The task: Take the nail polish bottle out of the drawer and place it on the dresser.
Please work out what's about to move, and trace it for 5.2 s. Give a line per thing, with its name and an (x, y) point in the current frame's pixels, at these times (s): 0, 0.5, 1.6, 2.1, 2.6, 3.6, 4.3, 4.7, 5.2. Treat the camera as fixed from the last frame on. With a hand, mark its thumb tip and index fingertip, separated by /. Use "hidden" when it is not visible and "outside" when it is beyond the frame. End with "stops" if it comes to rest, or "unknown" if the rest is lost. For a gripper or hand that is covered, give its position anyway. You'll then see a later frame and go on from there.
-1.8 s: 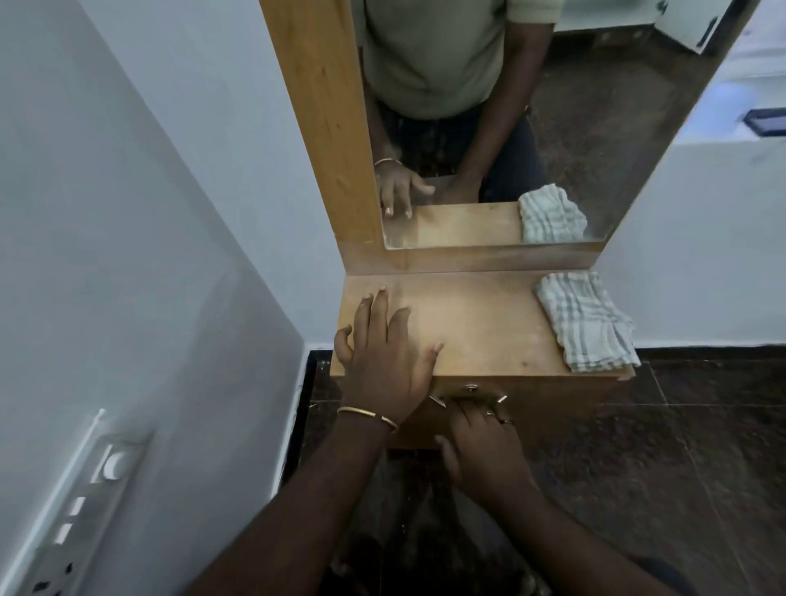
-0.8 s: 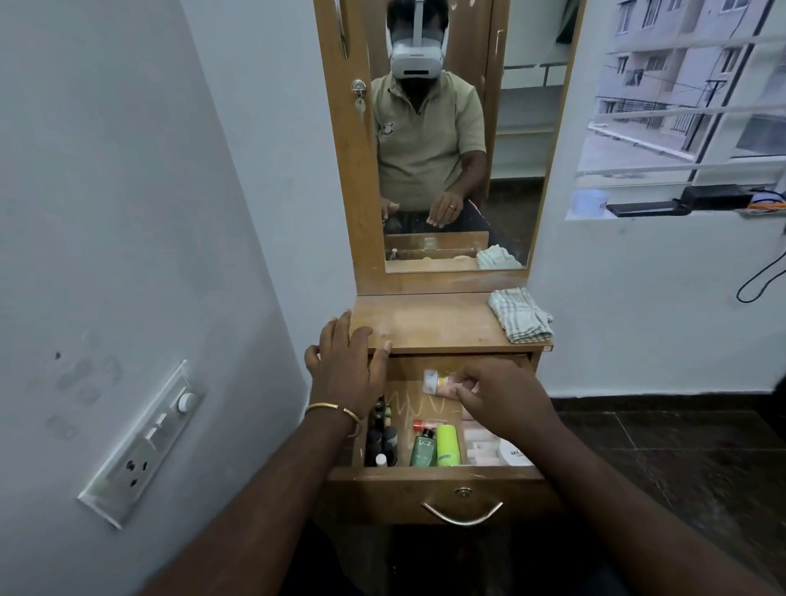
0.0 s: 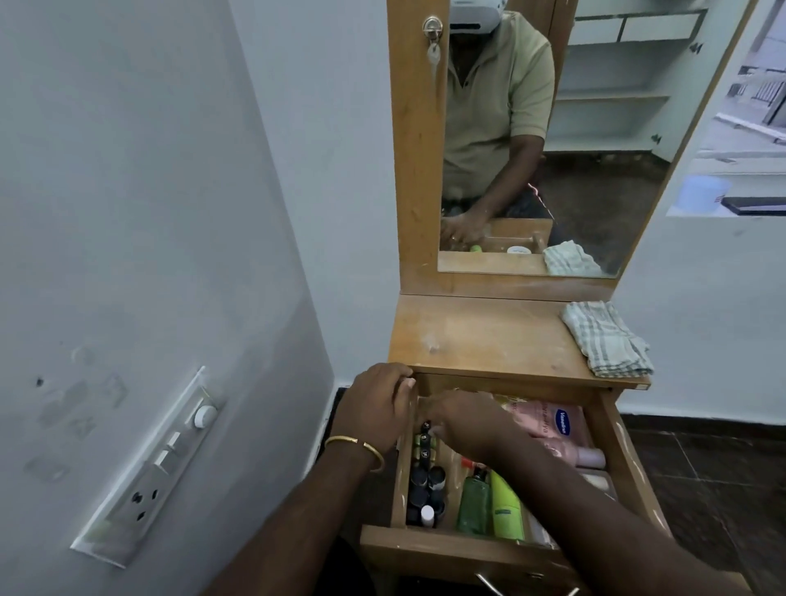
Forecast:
green nail polish bottle: hidden (433, 392) (408, 383) (421, 346) (428, 333) (427, 295) (427, 284) stops
yellow nail polish bottle: hidden (424, 449) (424, 448) (457, 343) (452, 329) (447, 291) (448, 284) stops
left hand: (408, 380)/(411, 375) (427, 406)/(437, 382) (408, 394)/(412, 379) (420, 353)/(421, 336) (430, 334)/(433, 321) (427, 293)/(423, 281) (427, 305)/(419, 293) (424, 380)/(416, 371) (413, 411)/(424, 401)
right hand: (434, 421)/(414, 408) (442, 383)/(433, 379) (431, 439)/(417, 427) (470, 335)/(457, 322) (458, 317)/(445, 306) (451, 299)/(452, 280) (454, 320)/(459, 301) (426, 438)/(431, 426) (433, 443)/(438, 447)

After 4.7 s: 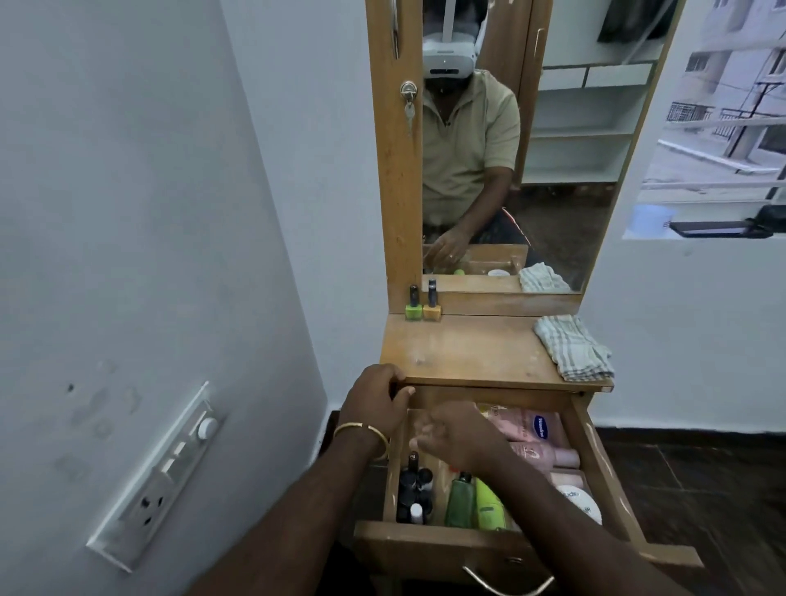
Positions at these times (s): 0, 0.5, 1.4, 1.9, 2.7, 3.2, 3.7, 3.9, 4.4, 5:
beige nail polish bottle: (413, 466) (419, 458) (410, 396) (409, 391) (414, 321) (417, 320) (416, 318) (416, 310) stops
clear nail polish bottle with white label: (425, 479) (425, 479) (425, 479) (427, 478) (439, 317) (432, 317) (433, 315) stops
left hand: (410, 387)/(404, 379) (401, 416)/(411, 407) (416, 413)/(415, 397) (417, 409)/(414, 394) (419, 325)/(413, 315) (419, 323)/(413, 312) (418, 318)/(410, 304) (425, 314)/(406, 286) (420, 387)/(407, 373) (411, 416)/(406, 409)
right hand: (413, 440)/(418, 430) (421, 445)/(425, 450) (443, 417)/(434, 417) (430, 489)/(418, 472) (440, 314)/(442, 301) (431, 311)/(434, 297) (430, 324)/(436, 296) (435, 323)/(440, 295) (418, 446)/(420, 431) (420, 479)/(406, 458)

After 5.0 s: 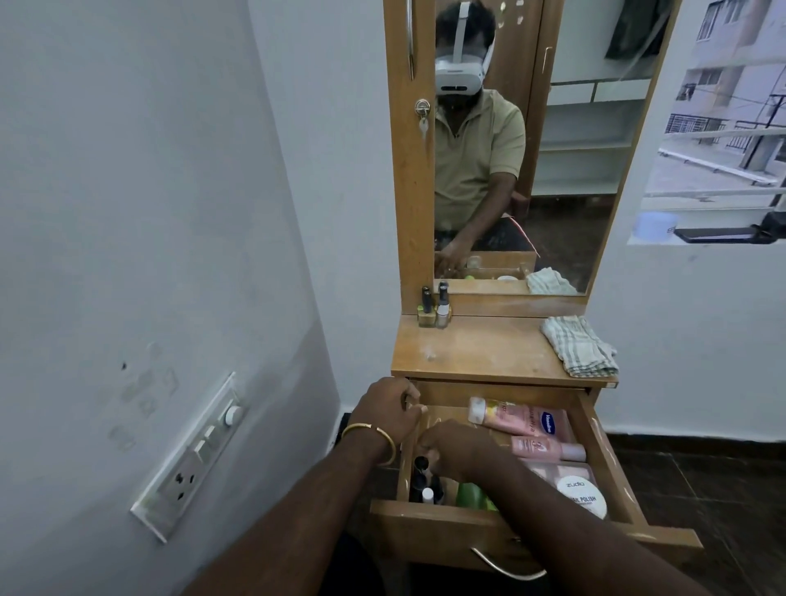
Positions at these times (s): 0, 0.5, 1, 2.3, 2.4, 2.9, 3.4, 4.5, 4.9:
bronze nail polish bottle with black cap: (421, 467) (441, 394) (418, 393) (427, 320) stops
bluish nail polish bottle with black cap: (436, 486) (436, 486) (436, 486) (445, 324) (444, 325) (441, 323) stops
left hand: (423, 405)/(419, 399) (435, 420)/(440, 397) (428, 410)/(422, 397) (433, 328)/(425, 324) (437, 328)/(426, 324) (438, 327)/(424, 320) (434, 328)/(426, 314) (421, 406)/(413, 401) (407, 420)/(422, 413)
right hand: (431, 465)/(418, 447) (442, 393)/(444, 388) (460, 473)/(440, 457) (444, 318)/(445, 313) (443, 319)/(444, 314) (439, 323)/(447, 311) (441, 328)/(452, 307) (416, 478)/(420, 473) (422, 456)/(430, 463)

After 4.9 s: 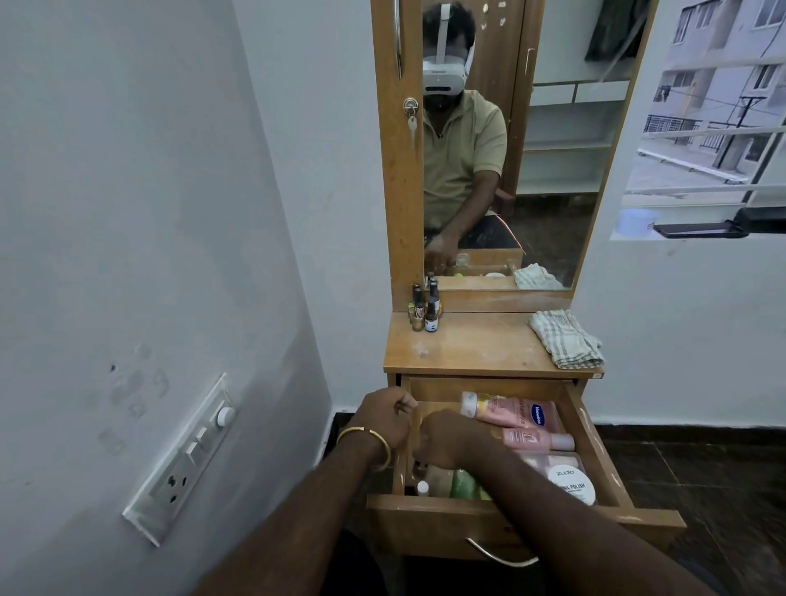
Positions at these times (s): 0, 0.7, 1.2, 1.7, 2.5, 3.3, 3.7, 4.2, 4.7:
pink-brown nail polish bottle with wide cap: (420, 467) (406, 404) (406, 397) (412, 337) (419, 324) stops
dark nail polish bottle with white cap: (422, 488) (422, 488) (427, 478) (441, 333) (431, 319) stops
small coral nail polish bottle with black cap: hidden (409, 491) (409, 491) (409, 491) (409, 491) (409, 491) (409, 491) (413, 488) (430, 376)
left hand: (401, 415)/(415, 408) (420, 427)/(411, 413) (424, 418)/(408, 406) (425, 351)/(410, 337) (431, 337)/(411, 319) (422, 336)/(405, 317) (414, 365)/(396, 353) (413, 383)/(397, 372) (433, 398)/(428, 388)
right hand: (417, 450)/(425, 457) (443, 458)/(435, 448) (425, 484)/(421, 475) (445, 327)/(442, 323) (435, 335)/(433, 319) (436, 343)/(443, 322) (420, 461)/(419, 447) (409, 496)/(414, 481) (436, 364)/(437, 365)

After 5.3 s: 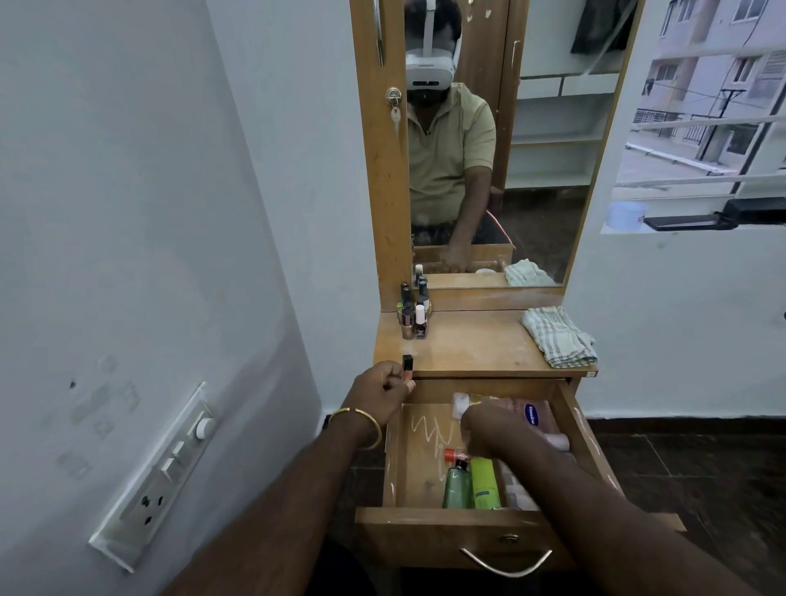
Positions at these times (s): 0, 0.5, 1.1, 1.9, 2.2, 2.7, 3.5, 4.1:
small coral nail polish bottle with black cap: (408, 370) (408, 372) (406, 334) stops
pink lip balm with red end: (457, 456) (457, 455) (445, 350) (421, 321) stops
left hand: (411, 383)/(410, 380) (411, 383)/(407, 384) (409, 346)/(404, 337) (411, 346)/(404, 335) (409, 343)/(405, 335) (410, 346)/(397, 328) (440, 409)/(422, 371) (432, 419)/(420, 389)
right hand: (475, 446)/(472, 438) (469, 454)/(469, 443) (442, 354)/(444, 346) (421, 346)/(424, 327) (416, 348)/(427, 326) (435, 351)/(444, 319) (469, 503)/(468, 456) (443, 478)/(446, 446)

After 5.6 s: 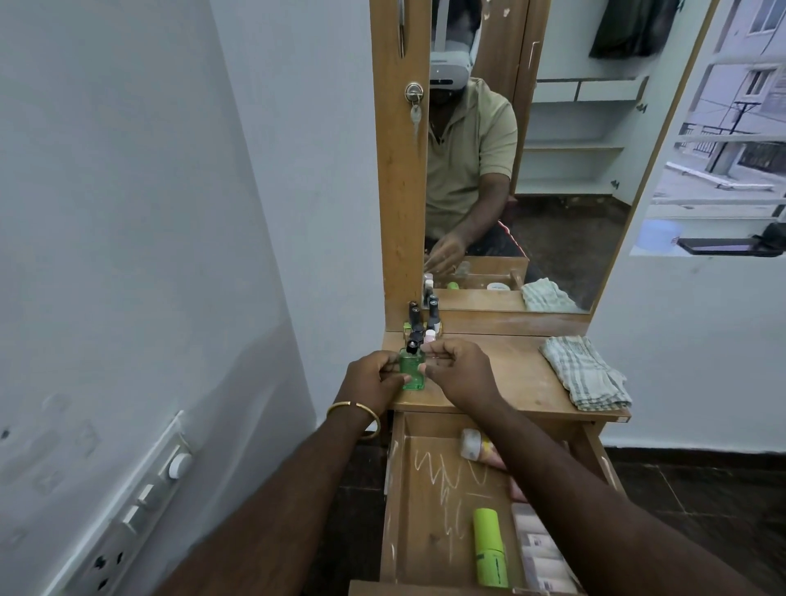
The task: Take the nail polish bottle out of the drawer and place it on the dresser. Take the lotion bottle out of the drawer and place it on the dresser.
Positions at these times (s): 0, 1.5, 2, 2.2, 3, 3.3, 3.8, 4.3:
lime-green cylindrical bottle: hidden (478, 498) (467, 348) (460, 333) (454, 320) stops
pink Vaseline lotion tube: (486, 450) (486, 450) (486, 450) (486, 450) (486, 450) (486, 450) (519, 459) (522, 459)
left hand: (407, 378)/(398, 359) (419, 419)/(409, 390) (382, 379)/(389, 364) (379, 374)/(388, 361) (381, 370)/(386, 361) (387, 381)/(389, 362) (475, 459)/(475, 433) (503, 485)/(515, 478)
right hand: (424, 368)/(423, 347) (465, 504)/(477, 459) (451, 358)/(471, 334) (446, 341)/(467, 316) (450, 341)/(478, 305) (469, 365)/(497, 321) (548, 476)/(534, 452) (556, 482)/(550, 469)

